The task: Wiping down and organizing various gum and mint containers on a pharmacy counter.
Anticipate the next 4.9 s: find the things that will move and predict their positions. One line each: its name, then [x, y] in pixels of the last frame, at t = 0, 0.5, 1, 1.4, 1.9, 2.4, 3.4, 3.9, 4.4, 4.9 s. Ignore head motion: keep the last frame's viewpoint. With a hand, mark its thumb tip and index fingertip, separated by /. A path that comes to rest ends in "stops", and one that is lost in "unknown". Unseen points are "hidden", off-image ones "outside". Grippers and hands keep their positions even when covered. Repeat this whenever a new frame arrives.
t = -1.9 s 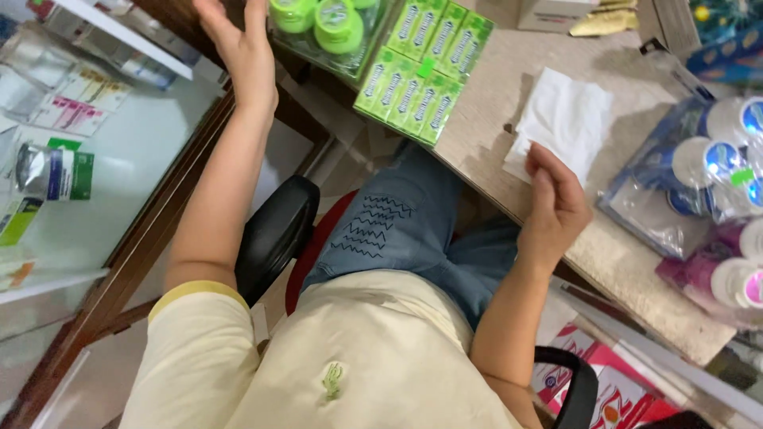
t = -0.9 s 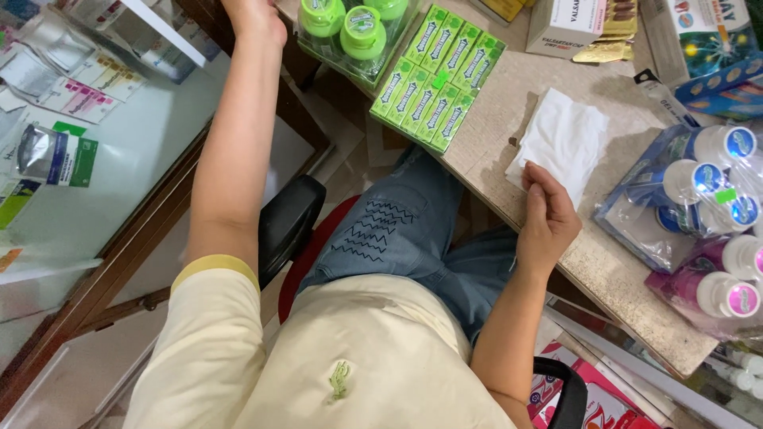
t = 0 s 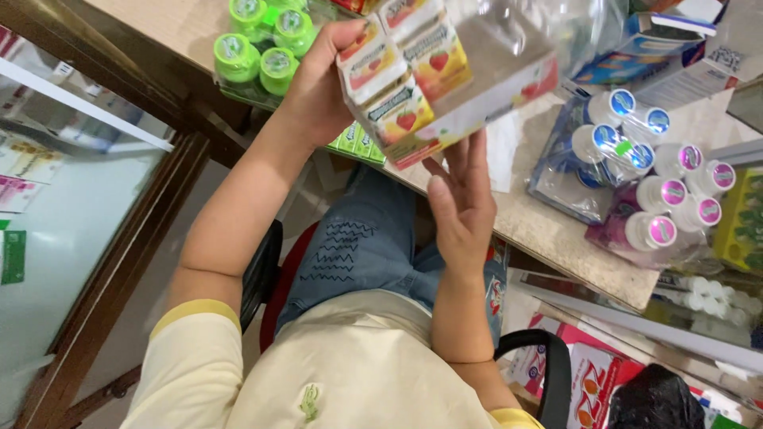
plastic-wrapped Doublemint fruit gum tray: [447, 81] [435, 103] [427, 103] [420, 105] [421, 108] [346, 148] [356, 78] [361, 74] [387, 62] [430, 66]
red and white Doublemint gum container: [427, 45] [423, 67] [428, 69] [425, 69] [426, 75] [348, 106] hidden hidden hidden hidden
left hand: [350, 21]/[401, 22] [361, 35]/[398, 54] [365, 50]/[399, 45] [362, 39]/[398, 48] [360, 44]/[395, 59] [343, 47]/[380, 57] [332, 55]/[380, 60] [343, 58]/[391, 64] [323, 19]/[398, 49] [341, 16]/[411, 55]
right hand: [435, 178]/[484, 122] [412, 190]/[437, 147] [415, 184]/[426, 153] [412, 184]/[419, 157] [410, 185]/[417, 156] [398, 206]/[404, 171] [392, 190]/[401, 145] [390, 193]/[400, 148] [404, 180]/[421, 134] [417, 168]/[452, 124]

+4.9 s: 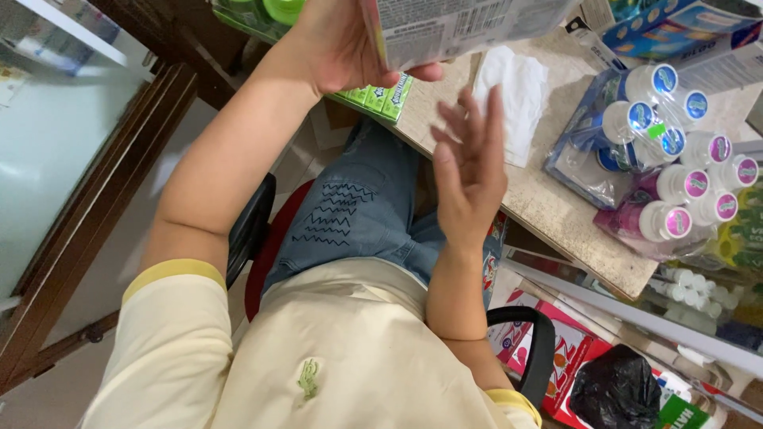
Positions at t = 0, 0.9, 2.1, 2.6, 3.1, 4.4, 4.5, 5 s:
plastic-wrapped Doublemint fruit gum tray: [471, 26] [515, 41] [542, 86] [571, 100] [574, 105] [584, 117] [584, 117] [580, 108]
red and white Doublemint gum container: hidden hidden [526, 56] [553, 72] hidden hidden hidden hidden
left hand: outside/[448, 9] outside/[477, 20] [537, 72]/[520, 37] [539, 98]/[553, 34] [517, 33]/[513, 6] [535, 71]/[534, 62] [534, 73]/[526, 68] [534, 41]/[540, 44]
right hand: [440, 146]/[487, 100] [512, 95]/[578, 64] [569, 148]/[590, 98] [567, 143]/[596, 115] [615, 150]/[585, 98] [583, 152]/[565, 124] [588, 153]/[570, 124] [588, 143]/[539, 103]

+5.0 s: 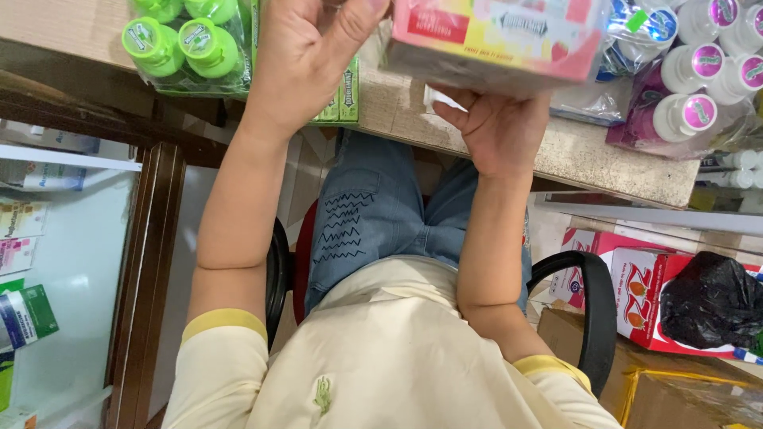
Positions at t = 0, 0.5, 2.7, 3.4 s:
plastic-wrapped Doublemint fruit gum tray: [495, 42] [501, 43] [431, 69] [446, 82]
left hand: [378, 7]/[397, 3] [397, 23]/[406, 10] [349, 30]/[359, 42] [393, 76]/[396, 46]
right hand: [538, 69]/[471, 47] [554, 73]/[511, 28] [521, 75]/[445, 43] [482, 148]/[560, 23]

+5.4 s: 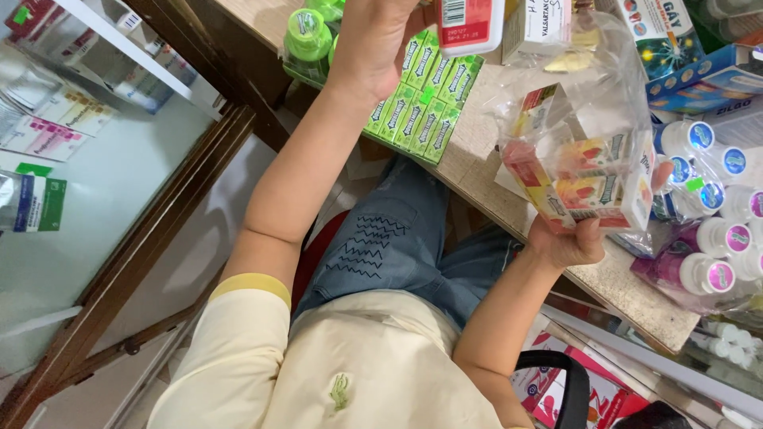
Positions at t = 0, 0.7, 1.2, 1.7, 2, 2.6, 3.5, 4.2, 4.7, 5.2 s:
plastic-wrapped Doublemint fruit gum tray: [578, 161] [575, 158] [569, 158] [568, 155] [566, 157] [574, 161] [571, 173] [541, 162] [567, 150] [430, 51]
red and white Doublemint gum container: [469, 21] [471, 30] [469, 31] [468, 30] [470, 31] [511, 55] [516, 96] [538, 168] [556, 153] hidden
left hand: outside outside/[447, 2] outside/[449, 2] outside outside/[452, 2] [481, 11]/[483, 13] [493, 55]/[515, 34] [515, 176]/[536, 138] [493, 67]/[511, 41] [394, 38]/[385, 14]
right hand: [590, 223]/[619, 176] [596, 222]/[619, 174] [590, 219]/[611, 171] [587, 217]/[610, 169] [585, 218]/[621, 166] [574, 216]/[654, 158] [528, 230]/[649, 186] [536, 231]/[627, 168] [550, 218]/[668, 178] [529, 188]/[581, 140]

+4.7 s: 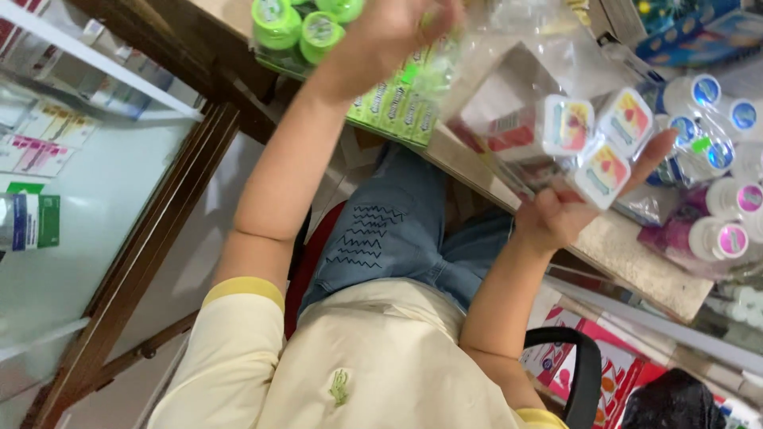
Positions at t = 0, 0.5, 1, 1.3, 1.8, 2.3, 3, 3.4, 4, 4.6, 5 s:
plastic-wrapped Doublemint fruit gum tray: [548, 125] [402, 35] hidden hidden hidden hidden hidden outside stops
blue Cool Air gum bottle tray: [689, 133] [689, 133] [689, 133] [689, 133] [689, 133] [689, 133] [697, 170] [643, 164] [632, 161] [601, 128] [586, 117]
left hand: [460, 45]/[478, 15] [363, 26]/[351, 1] [348, 64]/[333, 27] [419, 107]/[415, 64] [492, 164]/[508, 100] [595, 225]/[596, 203] [569, 141]/[563, 131] [533, 131]/[545, 104] [547, 119]/[542, 73] [515, 101]/[533, 51] [508, 80]/[540, 61]
right hand: [541, 196]/[661, 142] [516, 167]/[566, 113] [519, 147]/[525, 111] [516, 136]/[526, 103] [695, 228]/[675, 216] [729, 315]/[709, 294] [670, 237]/[666, 190] [640, 232]/[628, 185] [564, 204]/[644, 206] [501, 188]/[559, 174] [495, 192]/[530, 177]

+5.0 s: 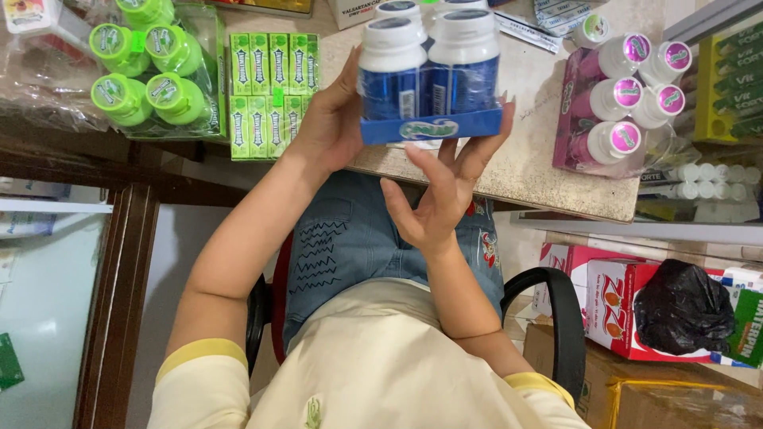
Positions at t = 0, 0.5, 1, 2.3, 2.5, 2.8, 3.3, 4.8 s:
blue Cool Air gum bottle tray: [429, 74] [403, 85] [400, 87] [427, 97] [473, 105] [506, 123] [513, 120] [513, 120]
white wipe: [409, 93] [409, 93] [409, 93] [409, 93] [409, 93] [409, 93] [409, 93] [472, 158]
left hand: [354, 65]/[387, 32] [298, 53]/[361, 39] [301, 58]/[354, 47] [354, 78]/[397, 60] [416, 99]/[436, 58] [473, 133]/[465, 76] [376, 109]/[371, 77] [431, 183]/[418, 145]
right hand: [387, 175]/[404, 150] [338, 223]/[326, 210] [321, 225]/[307, 212] [435, 210]/[449, 183] [478, 197]/[509, 164] [513, 196]/[539, 180] [513, 224]/[514, 213] [516, 172]/[483, 144]

